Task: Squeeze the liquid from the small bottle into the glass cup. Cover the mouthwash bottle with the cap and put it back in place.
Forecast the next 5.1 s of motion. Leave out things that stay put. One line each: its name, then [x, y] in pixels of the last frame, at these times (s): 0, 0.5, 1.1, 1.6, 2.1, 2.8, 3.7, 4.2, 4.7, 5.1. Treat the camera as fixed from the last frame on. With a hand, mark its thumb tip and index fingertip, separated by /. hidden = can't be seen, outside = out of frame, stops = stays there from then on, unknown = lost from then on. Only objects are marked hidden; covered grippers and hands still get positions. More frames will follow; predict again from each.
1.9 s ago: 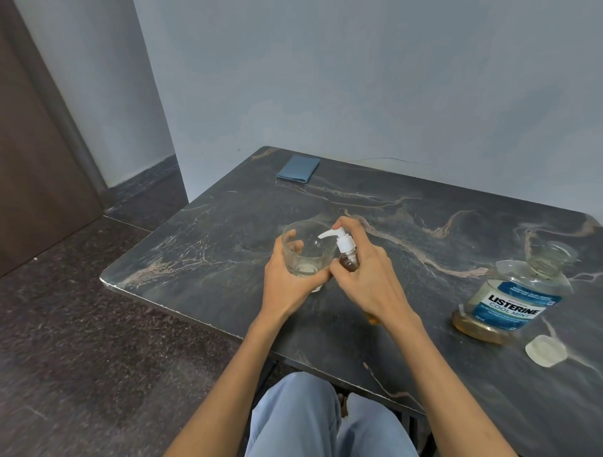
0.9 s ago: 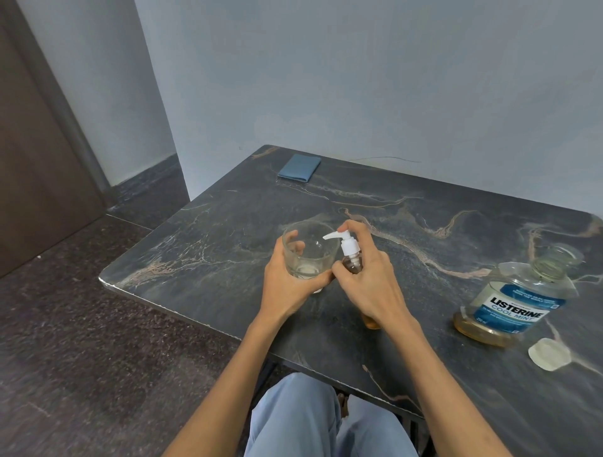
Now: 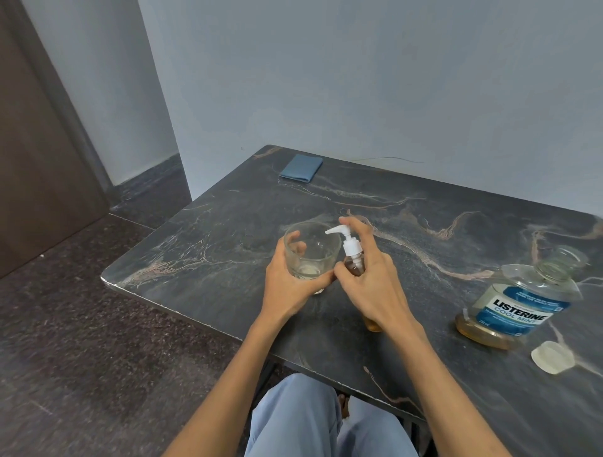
clear glass cup: [311, 255] [311, 255] [312, 256] [311, 256] [312, 255] [311, 255] [310, 251] [359, 159] [364, 156] [355, 166]
small amber pump bottle: [360, 276] [358, 275] [360, 275] [360, 275] [358, 274] [360, 271] [407, 271] [455, 149] [451, 160] [450, 175]
left hand: [337, 275]/[304, 233] [334, 276]/[304, 233] [338, 274]/[304, 233] [338, 274]/[304, 232] [337, 275]/[304, 233] [339, 275]/[304, 234] [338, 275]/[296, 239] [391, 171]/[353, 146] [386, 164]/[358, 147] [376, 172]/[347, 158]
right hand: [341, 266]/[337, 222] [340, 266]/[336, 228] [342, 266]/[339, 222] [342, 267]/[340, 228] [343, 265]/[338, 224] [341, 259]/[352, 203] [387, 267]/[420, 212] [438, 149]/[454, 114] [442, 164]/[451, 148] [440, 178]/[451, 162]

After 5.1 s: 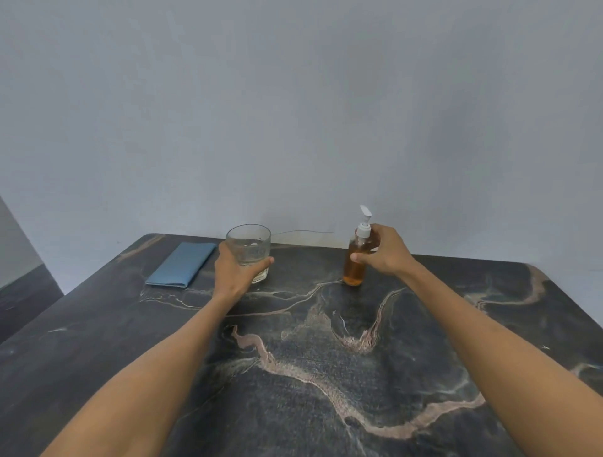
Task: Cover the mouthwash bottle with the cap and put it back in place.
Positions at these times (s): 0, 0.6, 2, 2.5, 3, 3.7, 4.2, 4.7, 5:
left hand: [273, 259]/[236, 244] [275, 261]/[240, 243] outside outside outside outside outside outside outside
right hand: [349, 257]/[359, 232] [349, 257]/[352, 229] outside outside outside outside outside outside outside/[479, 440]

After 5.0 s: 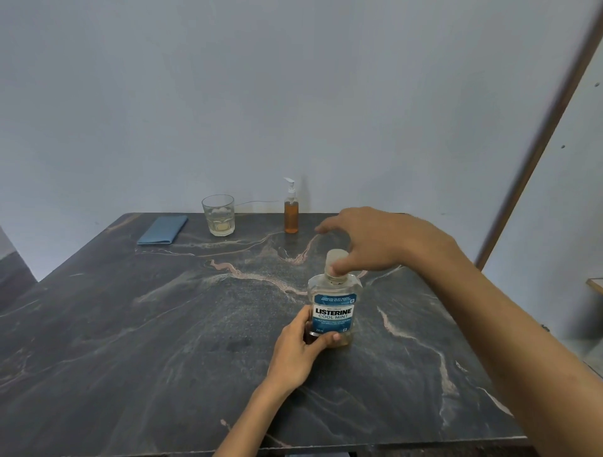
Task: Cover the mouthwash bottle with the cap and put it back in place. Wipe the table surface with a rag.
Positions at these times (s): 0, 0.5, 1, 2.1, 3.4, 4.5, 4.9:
Listerine mouthwash bottle: [334, 308] [334, 309] [333, 309] [357, 213] stops
translucent white mouthwash cap: [336, 261] [336, 262] [336, 262] [363, 171] [359, 178] stops
left hand: [338, 332]/[332, 307] [339, 331]/[331, 307] [338, 333]/[329, 306] [343, 227]/[337, 214] [343, 220]/[340, 210] [302, 194]/[292, 180] [195, 209]/[181, 194]
right hand: [320, 264]/[318, 235] [325, 274]/[328, 248] [353, 326]/[358, 285] [364, 236]/[368, 222] [362, 221]/[365, 211] [361, 197]/[372, 183] [253, 199]/[266, 186]

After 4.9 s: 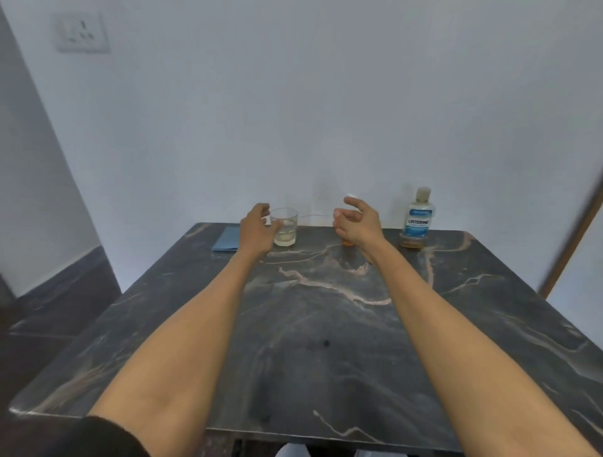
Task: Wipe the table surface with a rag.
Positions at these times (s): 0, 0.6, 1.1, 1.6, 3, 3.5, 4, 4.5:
folded blue rag: [228, 239] [228, 239] [236, 237] [232, 246] [236, 331] [224, 328] [84, 355] [136, 318]
left hand: [281, 220]/[267, 206] [225, 250]/[211, 243] [231, 236]/[218, 231] [229, 254]/[218, 249] [212, 344]/[222, 325] [178, 346]/[194, 320] [50, 370]/[57, 359] [50, 371]/[52, 357]
right hand: [333, 212]/[343, 200] [247, 240]/[254, 232] [234, 238]/[241, 229] [232, 252]/[232, 250] [220, 363]/[218, 331] [197, 353]/[207, 320] [71, 389]/[61, 355] [112, 335]/[112, 315]

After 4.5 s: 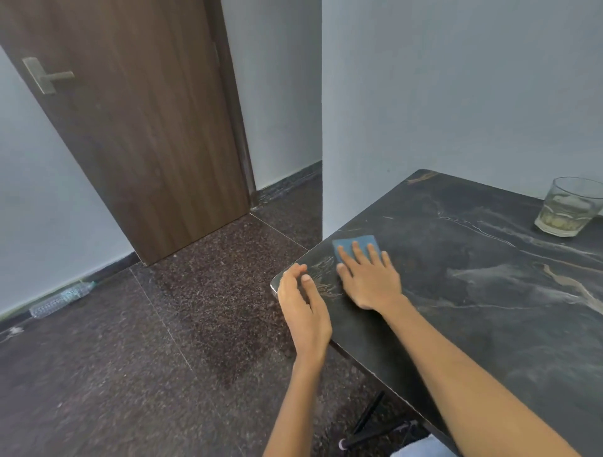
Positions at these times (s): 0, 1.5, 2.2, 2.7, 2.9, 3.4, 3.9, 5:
folded blue rag: [357, 253] [490, 410] outside outside outside outside outside hidden
left hand: [303, 275]/[303, 263] [381, 321]/[333, 314] [415, 351]/[376, 329] [489, 378]/[445, 340] [522, 396]/[479, 352] [571, 423]/[540, 379] outside outside
right hand: [341, 263]/[342, 243] [506, 456]/[463, 401] outside outside/[546, 447] outside outside outside unknown

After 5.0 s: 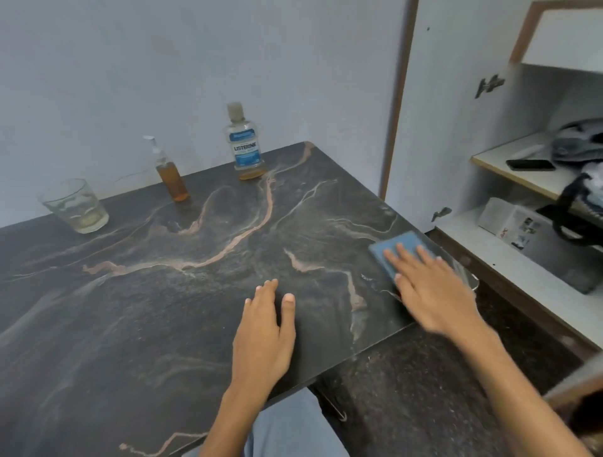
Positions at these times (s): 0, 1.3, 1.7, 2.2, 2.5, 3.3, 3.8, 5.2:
folded blue rag: [403, 258] [270, 234] [356, 210] [196, 262] [272, 244] [187, 278] outside outside
left hand: [288, 294]/[274, 273] [245, 260]/[232, 250] [240, 254]/[235, 248] [178, 273]/[162, 261] [148, 297]/[133, 284] [17, 334]/outside outside outside
right hand: [398, 268]/[388, 241] [260, 249]/[251, 233] [344, 221]/[345, 201] [193, 287]/[184, 265] [265, 256]/[260, 231] [186, 293]/[176, 263] outside outside

